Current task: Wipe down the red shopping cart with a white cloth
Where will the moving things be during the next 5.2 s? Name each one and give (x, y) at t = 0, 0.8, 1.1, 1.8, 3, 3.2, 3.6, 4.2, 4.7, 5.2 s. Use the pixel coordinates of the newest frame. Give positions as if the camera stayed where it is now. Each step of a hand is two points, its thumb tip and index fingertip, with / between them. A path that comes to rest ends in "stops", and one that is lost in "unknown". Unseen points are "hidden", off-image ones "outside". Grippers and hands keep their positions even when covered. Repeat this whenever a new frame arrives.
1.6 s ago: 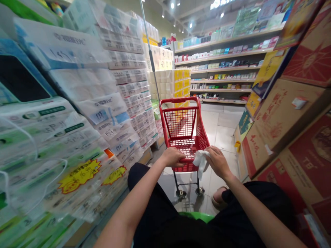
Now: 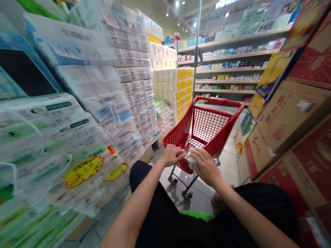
white cloth: (192, 161) (207, 147) (192, 156) (203, 146) (193, 159) (196, 161) (208, 150) (207, 157) (204, 155) (210, 161)
left hand: (187, 155)/(183, 156) (192, 152)/(189, 148) (192, 152)/(189, 148) (191, 153)/(189, 149) (194, 154)/(190, 150) (195, 155)/(191, 150) (202, 163)/(195, 152) (201, 163)/(195, 148) (201, 163)/(195, 148) (191, 166)/(188, 150)
right hand: (196, 163)/(190, 155) (209, 143)/(205, 138) (193, 159)/(190, 150) (205, 149)/(201, 142) (196, 166)/(191, 154) (199, 162)/(194, 152) (209, 146)/(205, 140) (207, 151)/(202, 146) (205, 154)/(200, 148) (209, 157)/(203, 152)

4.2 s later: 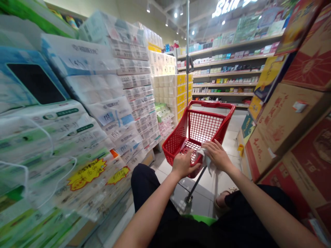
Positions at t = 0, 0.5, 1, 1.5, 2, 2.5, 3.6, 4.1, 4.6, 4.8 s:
white cloth: (206, 158) (203, 157) (209, 163) (203, 166) (190, 162) (200, 164) (207, 165) (214, 167) (192, 163) (200, 170)
left hand: (200, 165)/(194, 150) (200, 164)/(194, 150) (190, 167)/(188, 152) (190, 163)/(185, 155) (188, 161)/(188, 146) (191, 163)/(192, 149) (191, 164)/(190, 159) (194, 165)/(191, 160) (193, 165)/(194, 155) (187, 163)/(191, 155)
right hand: (206, 153)/(201, 148) (204, 155)/(199, 149) (208, 158)/(202, 154) (206, 169)/(201, 158) (194, 162)/(190, 154) (200, 161)/(198, 159) (208, 161)/(205, 159) (213, 162)/(210, 158) (195, 165)/(193, 154) (205, 156)/(200, 150)

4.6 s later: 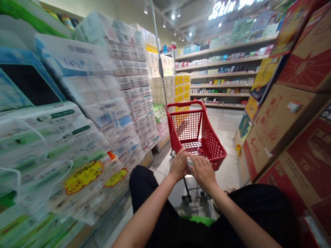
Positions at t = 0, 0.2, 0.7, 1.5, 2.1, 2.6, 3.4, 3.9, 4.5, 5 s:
red shopping cart: (193, 138) (192, 139) (193, 140) (195, 139) (192, 139) (193, 140) (194, 140) (190, 139) (185, 139) (184, 139)
white cloth: (190, 164) (198, 171) (206, 172) (180, 160) (187, 165) (201, 174) (181, 157) (193, 160) (182, 153) (195, 161)
left hand: (191, 166)/(192, 155) (185, 164)/(189, 156) (205, 167)/(205, 162) (181, 147)/(185, 147) (202, 166)/(199, 165) (209, 170)/(204, 167) (183, 149)/(186, 149) (194, 150)/(193, 149) (184, 147)/(186, 144) (196, 154)/(196, 150)
right hand: (194, 166)/(191, 155) (203, 157)/(198, 150) (211, 158)/(210, 161) (208, 160)/(209, 164) (207, 159)/(208, 162) (213, 161)/(210, 162) (210, 162)/(211, 165) (207, 155)/(208, 160) (209, 158)/(213, 162) (208, 159)/(211, 163)

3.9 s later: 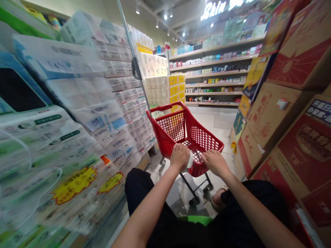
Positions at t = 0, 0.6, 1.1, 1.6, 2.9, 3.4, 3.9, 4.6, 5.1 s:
white cloth: (188, 161) (178, 154) (190, 161) (181, 154) (181, 152) (207, 172) (194, 168) (209, 175) (212, 172)
left hand: (190, 151)/(189, 150) (180, 148)/(181, 144) (191, 154)/(191, 150) (178, 151)/(184, 144) (180, 151)/(184, 142) (202, 164)/(205, 151) (189, 156)/(192, 149) (187, 158)/(192, 154) (179, 152)/(182, 155)
right hand: (202, 155)/(204, 160) (205, 158)/(208, 162) (204, 159)/(206, 163) (204, 159)/(206, 163) (202, 159)/(204, 163) (204, 158)/(203, 148) (192, 154)/(192, 154) (211, 169)/(208, 164) (214, 163)/(210, 160)

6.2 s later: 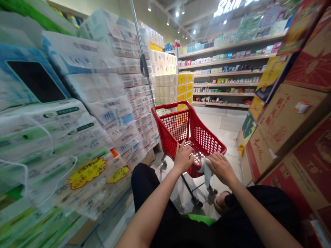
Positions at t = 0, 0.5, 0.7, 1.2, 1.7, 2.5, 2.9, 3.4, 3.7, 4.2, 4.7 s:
red shopping cart: (186, 139) (186, 138) (185, 139) (182, 139) stops
white cloth: (206, 170) (209, 165) (196, 168) (196, 166) (198, 163) (206, 158) (202, 158) (187, 160) (184, 171) (208, 165) (190, 173)
left hand: (191, 155)/(194, 153) (189, 155)/(192, 153) (184, 153)/(187, 152) (193, 158)/(193, 154) (183, 164)/(183, 164) (186, 159)/(185, 152) (180, 156)/(181, 154) (175, 154)/(179, 154) (174, 152)/(179, 153) (177, 153)/(181, 154) (174, 156)/(178, 155)
right hand: (207, 162)/(205, 159) (209, 158)/(208, 157) (198, 163)/(196, 160) (200, 160)/(195, 151) (221, 153)/(218, 143) (208, 159)/(205, 156) (208, 159)/(205, 157) (192, 148)/(188, 142) (182, 165)/(181, 161) (202, 156)/(203, 157) (187, 166)/(191, 166)

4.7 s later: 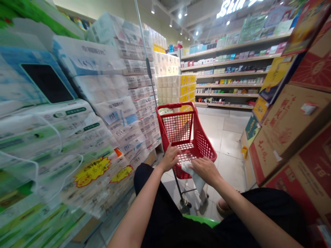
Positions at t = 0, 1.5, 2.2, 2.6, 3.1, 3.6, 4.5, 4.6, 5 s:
red shopping cart: (184, 141) (193, 142) (193, 142) (192, 141) (192, 142) (190, 141) (192, 142) (193, 142) (198, 142)
white cloth: (194, 174) (207, 151) (204, 163) (202, 165) (207, 155) (195, 169) (205, 154) (202, 154) (193, 165)
left hand: (178, 156)/(182, 156) (184, 160)/(185, 158) (183, 162)/(183, 163) (184, 160)/(185, 160) (184, 161)/(184, 164) (182, 161)/(181, 164) (182, 159)/(181, 164) (182, 158)/(181, 162) (191, 168)/(185, 167)
right hand: (190, 166)/(194, 167) (206, 145)/(206, 148) (203, 153)/(200, 154) (200, 158)/(198, 159) (205, 148)/(202, 148) (196, 162)/(194, 163) (204, 146)/(203, 148) (202, 146)/(202, 148) (190, 157)/(191, 156)

